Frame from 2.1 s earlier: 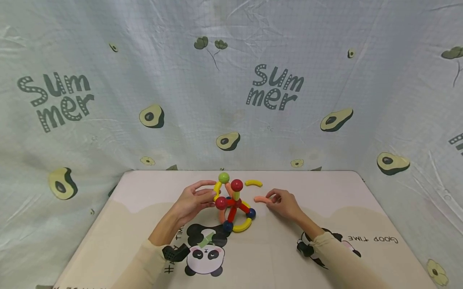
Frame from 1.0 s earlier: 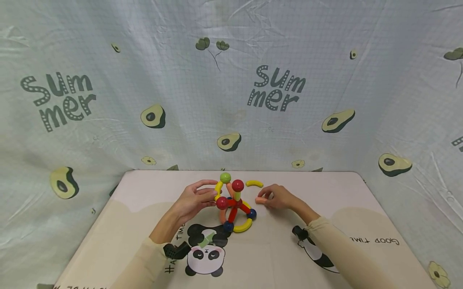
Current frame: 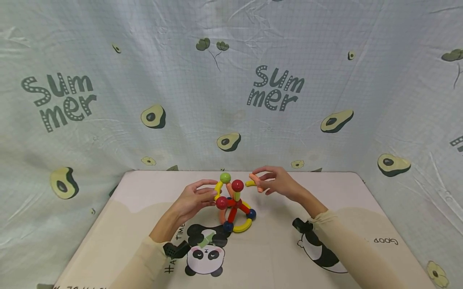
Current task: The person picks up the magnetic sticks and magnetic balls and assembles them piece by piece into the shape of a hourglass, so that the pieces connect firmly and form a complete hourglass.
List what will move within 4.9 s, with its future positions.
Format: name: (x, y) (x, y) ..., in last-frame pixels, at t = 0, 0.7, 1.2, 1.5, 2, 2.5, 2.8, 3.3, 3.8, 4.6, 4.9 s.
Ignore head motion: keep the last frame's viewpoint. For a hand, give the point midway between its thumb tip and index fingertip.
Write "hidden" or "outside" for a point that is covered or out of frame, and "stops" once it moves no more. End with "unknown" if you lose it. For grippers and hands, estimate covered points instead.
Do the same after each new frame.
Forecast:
orange curved magnetic stick: (257, 181) (243, 166) (240, 170) (240, 170) (243, 175) stops
right hand: (251, 179) (238, 164) (235, 167) (235, 168) (237, 173) (239, 175) (239, 174) (239, 174) (239, 173) (247, 171) (250, 175)

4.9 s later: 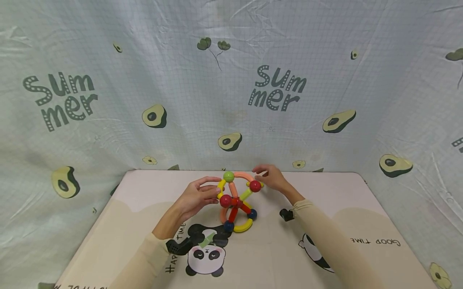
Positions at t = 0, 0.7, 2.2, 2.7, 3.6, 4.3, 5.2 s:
yellow curved magnetic stick: (260, 184) (261, 183) (274, 185) (275, 190) (269, 200) (265, 200) (252, 199)
right hand: (251, 175) (250, 183) (267, 183) (268, 187) (263, 195) (261, 195) (252, 193)

